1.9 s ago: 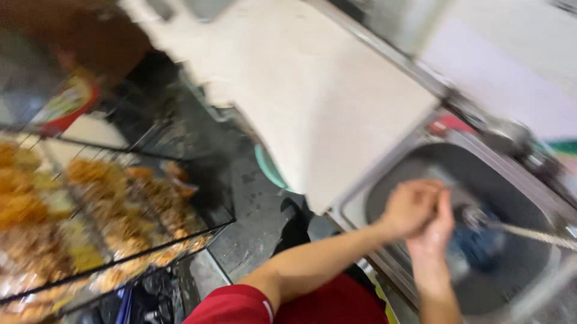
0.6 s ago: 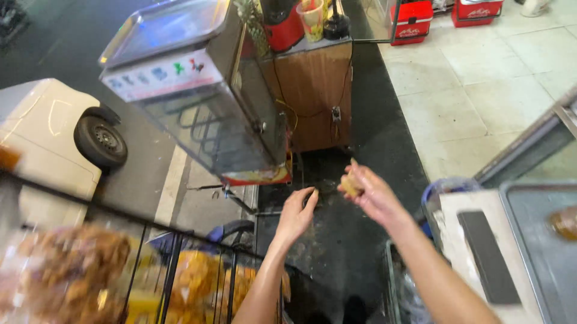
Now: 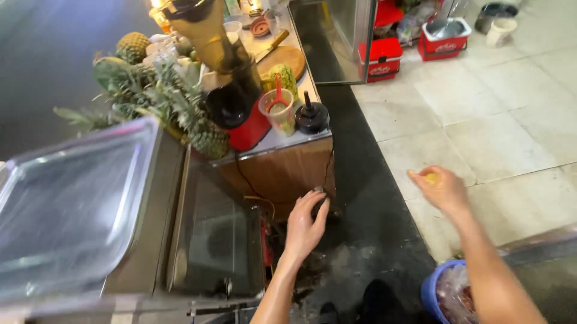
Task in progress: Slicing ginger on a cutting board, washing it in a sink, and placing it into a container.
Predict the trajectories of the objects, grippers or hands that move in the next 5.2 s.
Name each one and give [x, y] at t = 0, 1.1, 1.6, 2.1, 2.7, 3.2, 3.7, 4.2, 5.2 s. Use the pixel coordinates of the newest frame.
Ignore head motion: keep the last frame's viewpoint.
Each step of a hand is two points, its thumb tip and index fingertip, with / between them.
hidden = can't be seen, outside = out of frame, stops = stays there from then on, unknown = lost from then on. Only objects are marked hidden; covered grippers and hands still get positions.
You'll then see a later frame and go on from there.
ginger pieces: [432, 178] outside outside outside outside outside outside hidden hidden
round reddish-brown chopper lid: [261, 28] [261, 28] [261, 28] [261, 28] [244, 28] [245, 30] outside [253, 22] [252, 35]
left hand: [327, 204]/[323, 194] [290, 3]/[266, 2] [276, 3]/outside outside/[244, 7] outside [251, 12]/[249, 11] [265, 3]/[244, 9] [270, 2]/[245, 14] [259, 10]/[244, 24]
right hand: [411, 175]/[423, 178] outside outside outside [241, 1]/[239, 4] [245, 16]/[239, 15] outside outside [254, 9]/[242, 3]

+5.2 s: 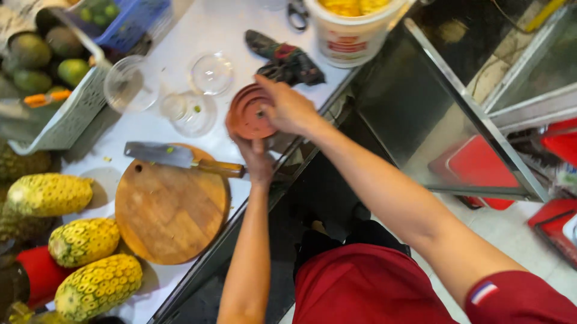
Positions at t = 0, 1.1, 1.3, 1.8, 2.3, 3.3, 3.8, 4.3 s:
clear chopper bowl: [259, 135] [263, 142] [277, 137] [333, 93] [341, 87] [276, 157] [326, 212] outside
round reddish-brown chopper lid: [255, 112] [247, 117] [260, 106] [285, 85] [297, 81] [272, 126] [306, 174] outside
white chopper motor with brown top: hidden hidden hidden [354, 72] [368, 84] [459, 156] outside outside
left hand: [258, 132]/[230, 115] [280, 137]/[233, 119] [285, 133]/[251, 115] [307, 111]/[279, 92] [318, 105]/[292, 87] [299, 146]/[251, 119] [315, 211]/[310, 158] outside/[343, 235]
right hand: [262, 109]/[259, 74] [238, 137]/[233, 102] [298, 119]/[302, 103] [340, 87]/[365, 67] [336, 66]/[358, 53] [510, 190]/[528, 108] outside outside

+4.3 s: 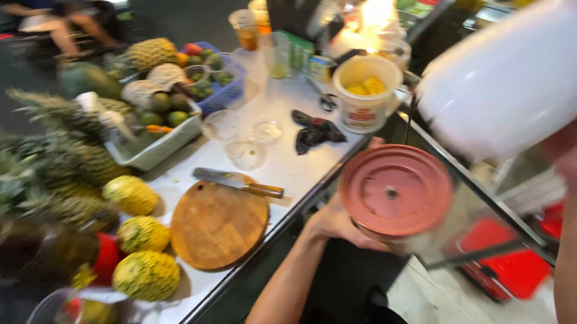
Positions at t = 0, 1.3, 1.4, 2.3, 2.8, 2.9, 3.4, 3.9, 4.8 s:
clear chopper bowl: [406, 236] outside [236, 302] [220, 242] [220, 242] [220, 242] [220, 242] [220, 242] [227, 215]
round reddish-brown chopper lid: [395, 190] [241, 319] [208, 290] [207, 225] [207, 225] [207, 225] [207, 225] [207, 225] [206, 214]
white chopper motor with brown top: [500, 86] [279, 204] [284, 210] [267, 298] [260, 304] [259, 310] [256, 321] outside outside
metal-framed glass cabinet door: [469, 212] [469, 212] [469, 212] [469, 212] [433, 174] [425, 178] [391, 196] [345, 167] [314, 203]
left hand: [380, 247]/[365, 154] [288, 306]/[229, 300] [253, 289]/[196, 290] outside/[246, 283] outside/[238, 293] outside/[235, 298] outside/[228, 316] outside outside
right hand: [545, 81]/[518, 49] [284, 204]/[268, 179] [293, 206]/[272, 177] [270, 322]/[260, 266] [464, 186]/[501, 168] unknown

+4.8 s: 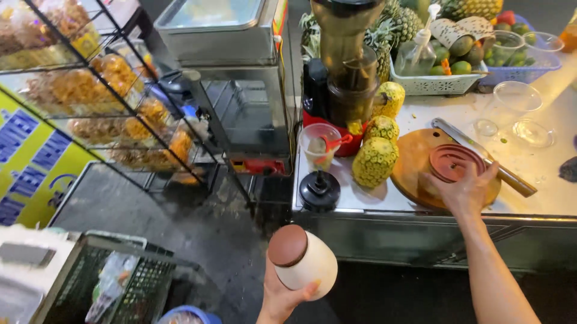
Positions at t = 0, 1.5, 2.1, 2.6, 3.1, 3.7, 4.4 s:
clear chopper bowl: [446, 182] [320, 319] outside outside stops
round reddish-brown chopper lid: [455, 164] [319, 312] outside stops
white chopper motor with brown top: [302, 261] [258, 251] [260, 253] [261, 254] [240, 260] [238, 257] [241, 262]
black power cord with plug: hidden [272, 319] [272, 319] [279, 313] [281, 267] [282, 247] [284, 243]
left hand: [317, 281]/[288, 238] [266, 258]/[247, 245] unknown
right hand: [425, 177]/[461, 163] [327, 322]/[335, 305] [288, 303]/[292, 301] [288, 307]/[292, 304] [292, 243]/[290, 242] [293, 222]/[290, 222] [292, 218]/[290, 217]

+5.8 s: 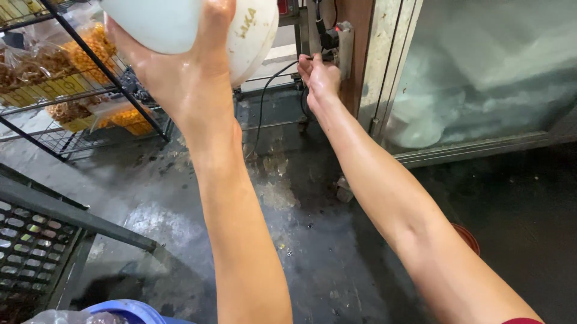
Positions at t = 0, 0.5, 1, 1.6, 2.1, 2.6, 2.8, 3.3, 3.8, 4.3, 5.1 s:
clear chopper bowl: [450, 279] [450, 279] [450, 279] [434, 264] [428, 259] [429, 259] [427, 258] [426, 255] [427, 255] [425, 252] [423, 251]
white chopper motor with brown top: [191, 31] [203, 32] [392, 116] [460, 220] [445, 234] [444, 237] [444, 235] [441, 232] stops
left hand: [221, 4]/outside [233, 3]/outside [416, 116]/[391, 85] [468, 255]/[439, 187] [454, 272]/[409, 226] [450, 268]/[416, 226] [448, 266]/[415, 225] [445, 265]/[413, 224] [446, 264]/[413, 224] [445, 263]/[410, 224] [444, 261]/[406, 222]
right hand: [318, 52]/[310, 56] [321, 52]/[312, 56] [397, 110]/[380, 111] [451, 240]/[457, 189] [441, 252]/[445, 204] [443, 255]/[442, 207] [439, 235]/[445, 207] [438, 230]/[443, 205] [438, 228]/[443, 204] stops

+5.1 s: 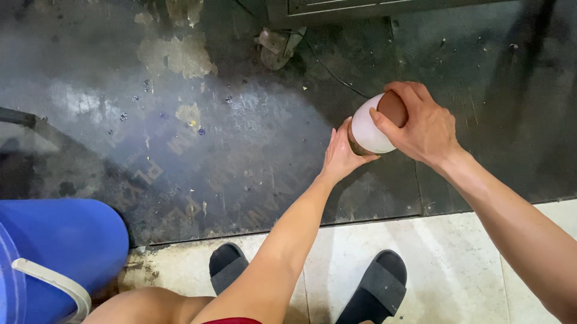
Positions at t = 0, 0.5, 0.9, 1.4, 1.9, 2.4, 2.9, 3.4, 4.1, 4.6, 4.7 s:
clear chopper bowl: [359, 147] [359, 144] [359, 144] [357, 136] [358, 131] [357, 127] [354, 127] [359, 125] [357, 124] [358, 117] [359, 116]
white chopper motor with brown top: [379, 121] [381, 121] [382, 119] [380, 113] [381, 108] [381, 105] [379, 109] [384, 104] [384, 103] [381, 96] [382, 95]
left hand: [377, 158]/[350, 116] [375, 157]/[350, 117] [374, 157]/[348, 117] [370, 149]/[349, 111] [372, 145]/[349, 109] [372, 142]/[348, 106] [372, 146]/[355, 117] [375, 139]/[348, 100] [374, 141]/[347, 100] [374, 130]/[345, 86] [373, 131]/[348, 86]
right hand: [375, 116]/[390, 88] [375, 115]/[391, 86] [376, 114]/[394, 82] [375, 96]/[396, 76] [379, 91]/[392, 69] [378, 89]/[392, 64] [378, 92]/[390, 67] [383, 82]/[396, 57] [375, 85]/[392, 53] [374, 73]/[388, 48] [376, 72]/[390, 47]

